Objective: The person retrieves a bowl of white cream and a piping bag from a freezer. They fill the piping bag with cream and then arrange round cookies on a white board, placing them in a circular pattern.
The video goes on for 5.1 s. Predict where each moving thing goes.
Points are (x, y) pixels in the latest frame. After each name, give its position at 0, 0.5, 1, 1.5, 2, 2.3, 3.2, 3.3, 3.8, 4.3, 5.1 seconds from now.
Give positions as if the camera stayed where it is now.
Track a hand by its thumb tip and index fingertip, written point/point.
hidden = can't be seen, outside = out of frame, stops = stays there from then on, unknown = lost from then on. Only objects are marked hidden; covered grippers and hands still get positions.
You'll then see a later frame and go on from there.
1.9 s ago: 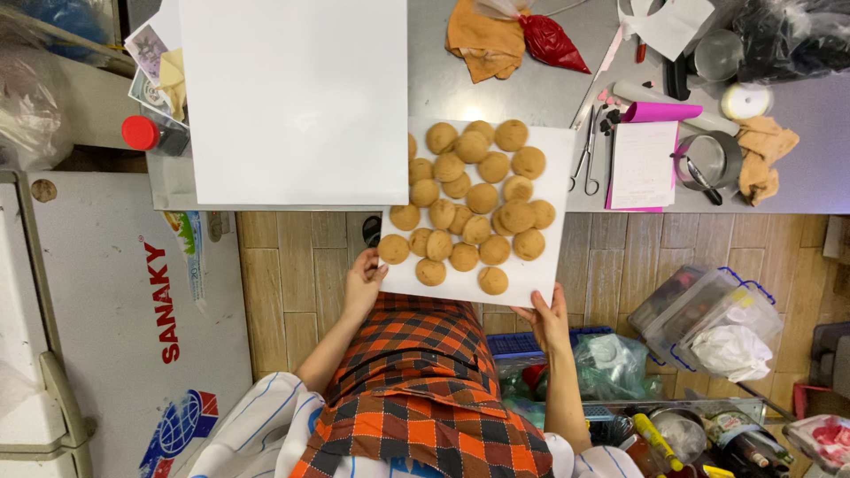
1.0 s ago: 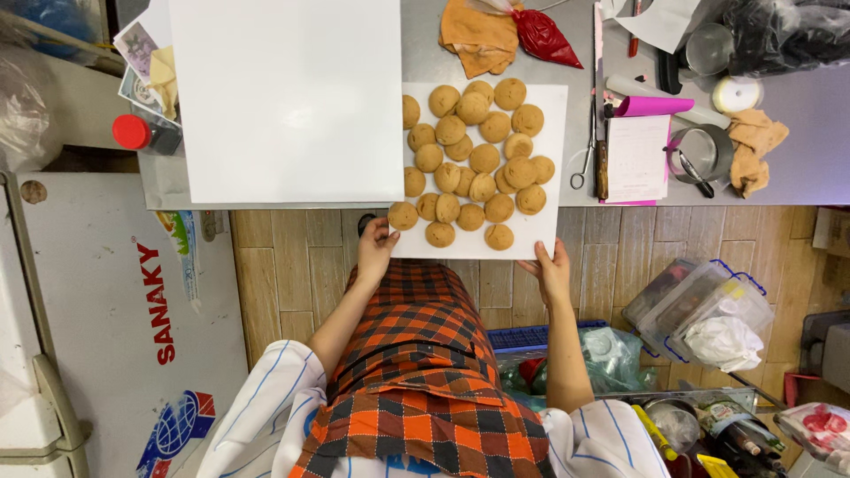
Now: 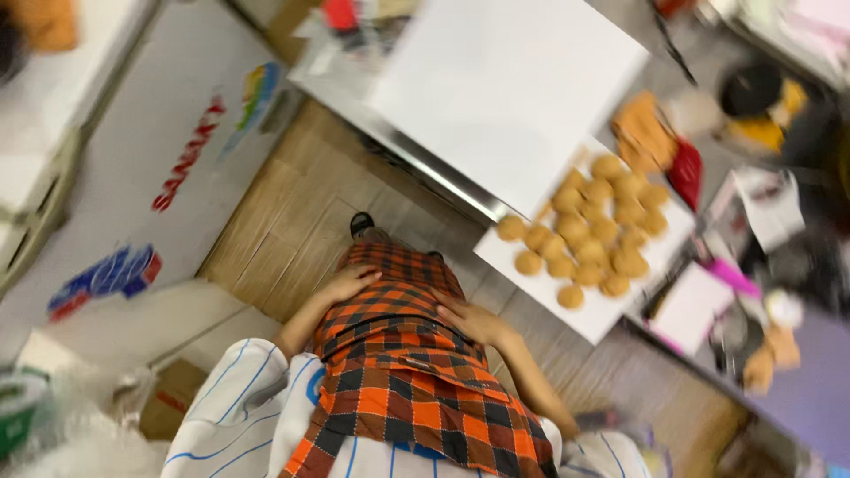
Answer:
white chest freezer lid: (20, 333) outside outside outside outside stops
steel bowl of white cream: hidden hidden hidden hidden (153, 265) (166, 277) (181, 282) (204, 276) (199, 263) (201, 261) outside
pink-handled spatula: hidden hidden hidden hidden hidden (123, 245) (123, 245) (123, 245) (200, 204) (233, 218) outside
left hand: (389, 271)/(382, 262) (248, 305)/(215, 299) (195, 293)/(185, 301) (144, 300)/(95, 298) (222, 356)/(201, 352) (249, 362)/(228, 358) (249, 276)/(227, 272) (246, 306)/(227, 304) (305, 251)/(303, 245) (289, 264)/(275, 255) (217, 351)/(163, 343)
right hand: (439, 312)/(435, 291) (435, 303)/(443, 283) (338, 323)/(337, 317) (267, 265)/(269, 267) (306, 245)/(311, 237) (231, 221)/(222, 208) (264, 216)/(261, 211) (259, 200)/(259, 204) (266, 177)/(261, 187) (279, 159)/(294, 169) (219, 221)/(228, 245)

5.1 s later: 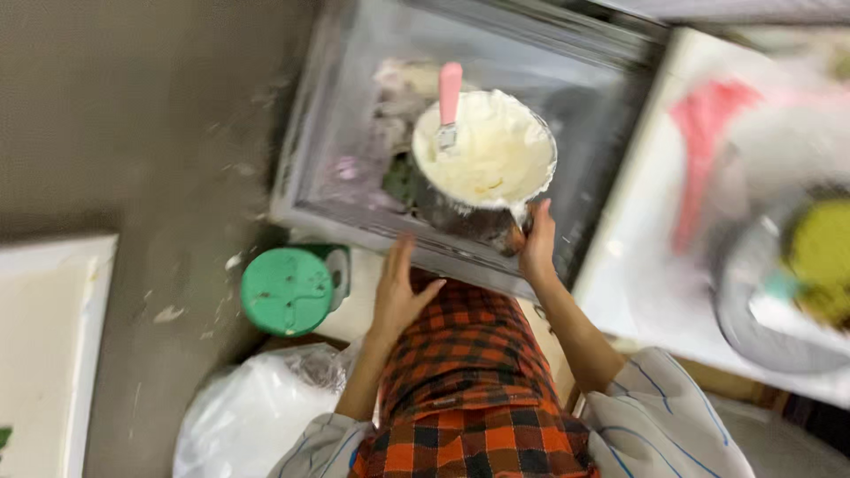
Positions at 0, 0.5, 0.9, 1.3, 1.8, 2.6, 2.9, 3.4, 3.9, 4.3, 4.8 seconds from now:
steel bowl of white cream: (483, 162) (665, 355) (649, 301) (704, 280) (642, 297) stops
pink-handled spatula: (449, 113) outside (756, 431) (723, 371) (397, 117) stops
clear piping bag with white cream: hidden hidden hidden hidden (468, 182) (452, 181) (438, 128) (464, 171) (485, 266) (538, 300) (559, 332)
left hand: (443, 281)/(409, 237) (517, 359)/(478, 299) (519, 325)/(489, 271) (563, 304)/(567, 239) (377, 201)/(350, 174) (357, 211)/(352, 206) (369, 212)/(365, 211) (444, 250)/(439, 241) (458, 306)/(448, 291) (490, 293)/(495, 272) (567, 328)/(574, 324)
right hand: (548, 202)/(515, 215) (604, 368)/(562, 358) (612, 338)/(584, 321) (656, 369)/(648, 343) (465, 206)/(477, 194) (421, 155)/(417, 152) (425, 142)/(434, 113) (463, 170)/(508, 134) (462, 309)/(458, 295) (566, 304)/(573, 295) (565, 337)/(571, 330)

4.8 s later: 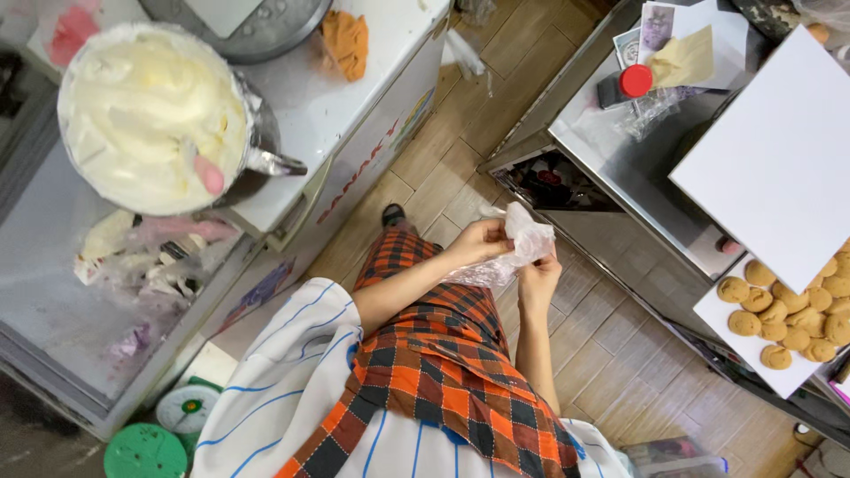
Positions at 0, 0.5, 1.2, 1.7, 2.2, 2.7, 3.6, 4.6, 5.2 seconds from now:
pink-handled spatula: (199, 165) (199, 165) (199, 165) (199, 165) (199, 165) (199, 165) (369, 179) hidden (422, 191)
clear piping bag with white cream: (511, 250) (483, 234) (466, 181) (499, 187) (480, 200) (441, 200) (285, 370) (308, 321) (314, 305)
left hand: (514, 241)/(519, 234) (466, 202)/(464, 192) (393, 181)/(424, 173) (447, 184)/(471, 183) (425, 181)/(447, 178) (332, 213)/(383, 176) (346, 300)/(344, 269) (318, 296)/(309, 273) (323, 285)/(316, 263)
right hand: (522, 250)/(522, 240) (524, 216)/(518, 213) (508, 178)/(476, 172) (534, 141)/(504, 142) (502, 180)/(499, 171) (508, 201)/(475, 196) (401, 228)/(384, 207) unknown

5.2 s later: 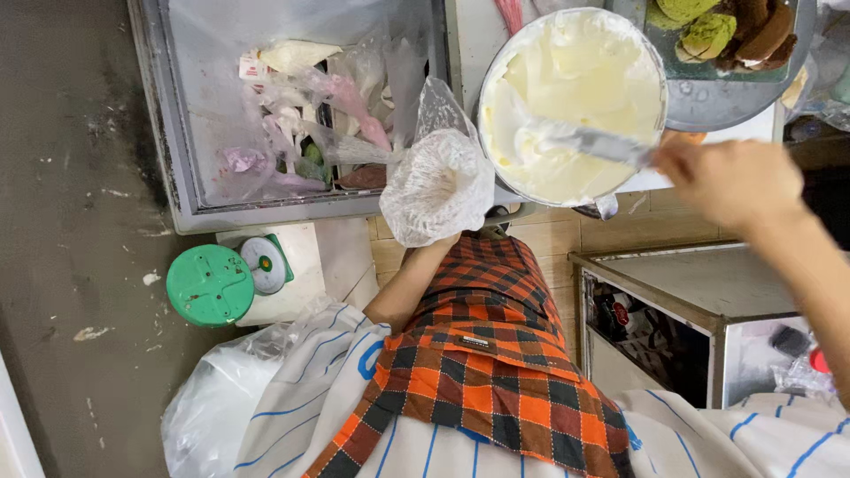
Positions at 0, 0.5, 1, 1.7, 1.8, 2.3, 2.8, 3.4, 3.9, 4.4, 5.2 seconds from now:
pink-handled spatula: (611, 146) (646, 228) (647, 189) (543, 29) (556, 22) outside outside (706, 38) outside outside (699, 37)
clear piping bag with white cream: (437, 179) (438, 181) (453, 143) (468, 72) (461, 66) (404, 93) (424, 126) (429, 92) (474, 50) (390, 43) (445, 68)
left hand: (460, 169)/(465, 140) (454, 172)/(456, 144) (462, 142)/(465, 111) (501, 76)/(479, 40) (486, 69)/(461, 33) (406, 76)/(396, 53) (431, 114)/(429, 89) (456, 86)/(453, 61) (498, 51)/(480, 19) (410, 51)/(394, 27) (469, 63)/(467, 46)
right hand: (668, 168)/(684, 162) (684, 253)/(684, 259) (700, 195)/(714, 203) (604, 43)/(612, 47) (625, 38)/(631, 42) outside outside (727, 83)/(751, 86) (635, 21)/(675, 13) outside (730, 87)/(747, 100)

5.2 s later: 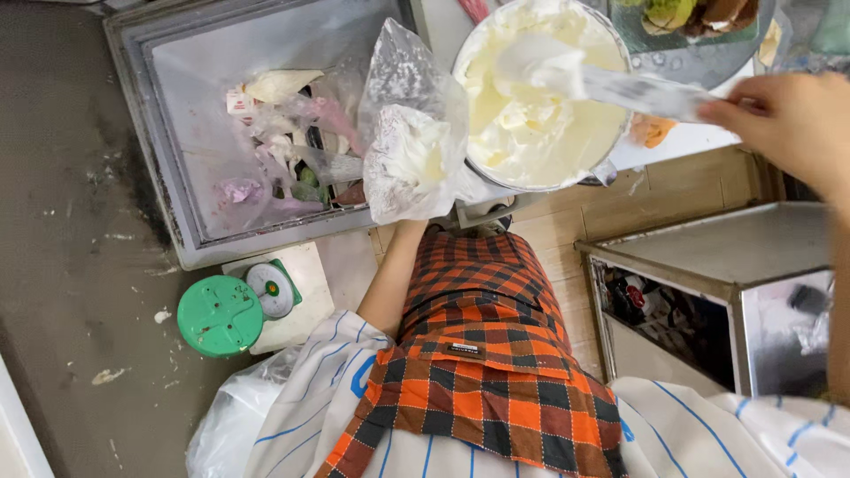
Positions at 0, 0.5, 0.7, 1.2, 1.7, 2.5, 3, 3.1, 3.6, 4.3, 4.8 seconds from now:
pink-handled spatula: (651, 96) (482, 78) (435, 19) (474, 96) (591, 177) (664, 366) stops
clear piping bag with white cream: (412, 149) (423, 112) (400, 95) (415, 106) (409, 195) (824, 395) outside outside outside outside (775, 110)
left hand: (432, 143)/(431, 124) (440, 123)/(439, 101) (445, 116)/(431, 91) (415, 112)/(406, 93) (376, 185)/(376, 177) (807, 398)/(831, 365) outside outside outside (629, 219)/(651, 230) (533, 232)/(569, 233)
right hand: (715, 119)/(740, 127) (614, 85)/(649, 87) (506, 86)/(501, 81) (576, 118)/(578, 89) (564, 179)/(573, 129) (810, 386)/(829, 338) outside outside outside outside outside

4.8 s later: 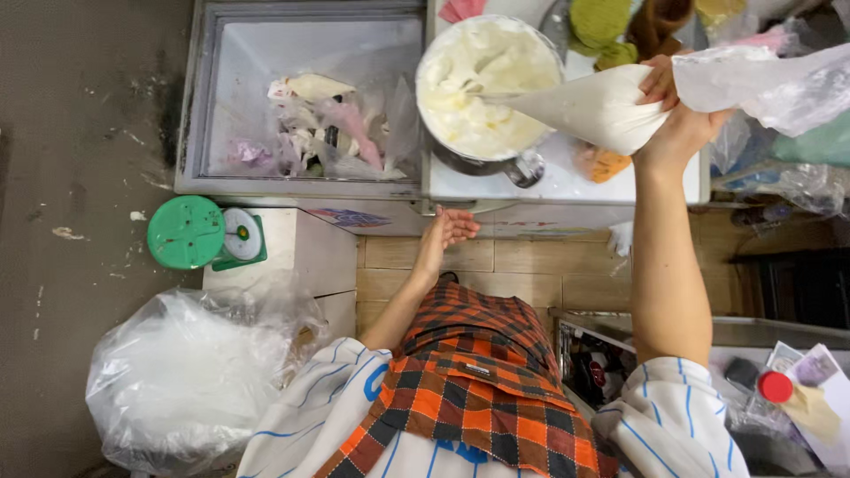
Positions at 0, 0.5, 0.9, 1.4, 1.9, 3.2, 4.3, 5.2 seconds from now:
clear piping bag with white cream: (618, 106) (635, 131) (553, 183) (658, 297) (664, 474) outside outside outside
large white square board: (818, 404) (818, 404) (818, 404) (818, 404) (818, 404) (818, 404) (818, 404) (779, 447)
round golden cookie: outside outside outside outside outside (730, 467) (751, 379) (751, 379)
round golden cookie: hidden hidden hidden hidden (715, 468) (715, 468) (695, 473) hidden
left hand: (439, 208)/(470, 219) (449, 210)/(470, 218) (479, 226)/(488, 218) (630, 281)/(646, 251) (656, 430)/(653, 425) (705, 475)/outside (695, 467)/(705, 467) (721, 364)/(780, 378)
right hand: (699, 69)/(679, 79) (715, 102)/(718, 104) (604, 164)/(593, 165) (681, 337)/(702, 320) outside outside outside outside

